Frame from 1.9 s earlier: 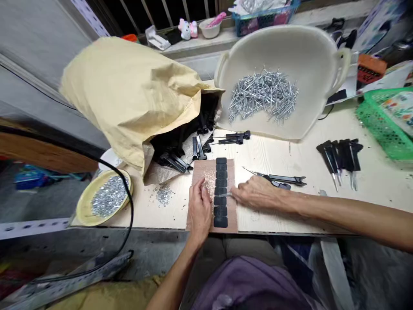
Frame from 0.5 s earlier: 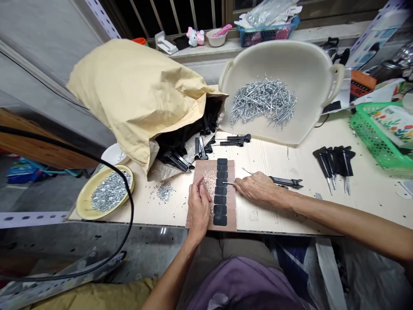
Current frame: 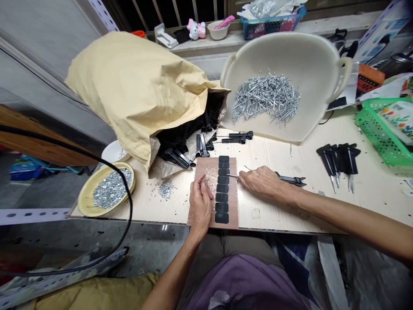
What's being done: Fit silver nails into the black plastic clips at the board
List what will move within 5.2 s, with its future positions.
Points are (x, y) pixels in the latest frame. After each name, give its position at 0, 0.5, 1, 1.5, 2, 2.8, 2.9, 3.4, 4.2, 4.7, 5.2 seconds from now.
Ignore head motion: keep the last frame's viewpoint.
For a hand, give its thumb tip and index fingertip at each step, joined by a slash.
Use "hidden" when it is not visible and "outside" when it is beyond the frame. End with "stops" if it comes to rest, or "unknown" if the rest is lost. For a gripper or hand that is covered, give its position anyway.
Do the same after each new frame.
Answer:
black plastic clip with silver nail: (256, 180) (254, 197) (255, 192) (262, 199) (258, 177) (255, 188) (256, 186) (256, 191) (271, 197) stops
black plastic clip with silver nail: (232, 141) (232, 141) (232, 141) (232, 141) (232, 141) (232, 141) (232, 141) (232, 141) (232, 145) (244, 160) (213, 186)
left hand: (204, 184)/(204, 176) (204, 184)/(204, 177) (229, 192)/(230, 189) (233, 193)/(237, 189) (211, 197)/(205, 180) (204, 196)/(199, 180) (204, 196)/(200, 180) (204, 197)/(201, 181) (163, 200)/(165, 193) (172, 188)/(174, 188) (175, 180)/(178, 182)
right hand: (239, 181)/(247, 185) (239, 196)/(245, 198) (237, 191)/(242, 189) (248, 194)/(250, 194) (243, 182)/(248, 186) (242, 186)/(246, 187) (241, 184)/(245, 186) (245, 190)/(247, 192) (224, 144)/(224, 145) (233, 159)/(228, 154) (201, 187)/(191, 182)

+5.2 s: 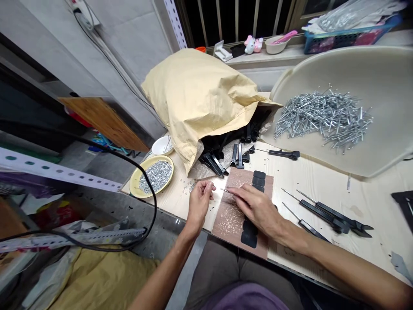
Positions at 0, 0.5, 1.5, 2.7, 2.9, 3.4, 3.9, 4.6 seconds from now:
black plastic clip with silver nail: (255, 202) (259, 199) (271, 202) (273, 199) (272, 199) (272, 199) (270, 201) (275, 199)
left hand: (212, 183)/(212, 186) (228, 182)/(227, 184) (236, 186)/(237, 184) (239, 186)/(238, 185) (239, 186)/(239, 185) (243, 189)/(239, 185) (241, 185)/(239, 185) (246, 185)/(244, 183)
right hand: (238, 198)/(227, 190) (243, 194)/(233, 186) (249, 192)/(250, 196) (252, 192)/(249, 193) (251, 192)/(250, 194) (251, 192)/(251, 194) (247, 193)/(247, 193) (253, 190)/(251, 189)

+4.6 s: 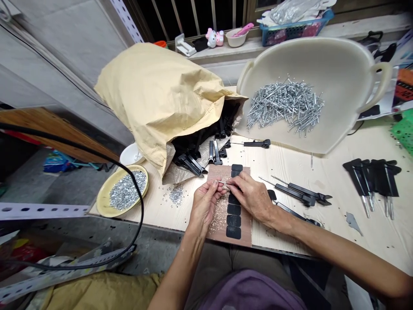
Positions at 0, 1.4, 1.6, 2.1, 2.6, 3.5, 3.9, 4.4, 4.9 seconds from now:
black plastic clip with silver nail: (250, 191) (256, 198) (259, 199) (256, 195) (255, 196) (253, 204) (257, 199) (257, 197) (258, 195)
left hand: (222, 182)/(221, 180) (224, 181)/(221, 180) (224, 182)/(222, 181) (223, 183)/(221, 181) (223, 185)/(221, 183) (227, 184)/(227, 183) stops
right hand: (231, 186)/(229, 185) (252, 203)/(245, 187) (249, 195)/(237, 185) (243, 189)/(239, 188) (240, 190)/(240, 191) (237, 190)/(242, 199) (243, 191)/(245, 198) (244, 191)/(242, 195) (241, 189)/(240, 191)

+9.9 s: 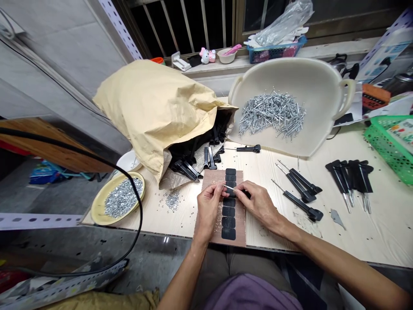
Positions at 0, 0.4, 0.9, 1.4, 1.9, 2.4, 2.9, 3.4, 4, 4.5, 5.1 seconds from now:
black plastic clip with silver nail: (251, 195) (251, 197) (253, 196) (257, 196) (260, 198) (259, 195) (258, 213) (255, 180) (252, 191) (255, 197) (280, 189)
left hand: (223, 186)/(226, 186) (225, 186)/(225, 184) (225, 188)/(228, 187) (231, 194)/(233, 192) (230, 208)/(235, 196) (224, 212)/(225, 196) (215, 211)/(215, 192) (213, 213)/(214, 193) stops
right hand: (236, 191)/(235, 196) (237, 192)/(236, 195) (239, 192)/(236, 194) (243, 195)/(241, 196) (247, 197)/(245, 200) (247, 197)/(246, 200) (244, 205)/(244, 209) (243, 189)/(243, 196) (240, 196)/(240, 203) (241, 199)/(243, 204) (239, 152)/(240, 153)

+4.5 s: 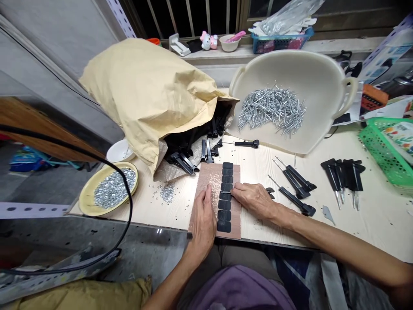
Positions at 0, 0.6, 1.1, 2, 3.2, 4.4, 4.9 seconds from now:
black plastic clip with silver nail: (251, 193) (277, 185) stops
black plastic clip with silver nail: (245, 144) (246, 146) (259, 140) (282, 159) (265, 174) (260, 183) (256, 186)
left hand: (207, 208)/(210, 187) (207, 208)/(210, 189) (191, 185)/(194, 178) (233, 141)/(235, 143) (233, 160)/(235, 162) (233, 170)/(230, 168) (228, 174)/(227, 173)
right hand: (237, 194)/(239, 200) (237, 147)/(237, 148) (246, 137)/(243, 135) (268, 153)/(262, 146) (248, 171)/(237, 161) (242, 176)/(241, 176) (237, 180)/(235, 181)

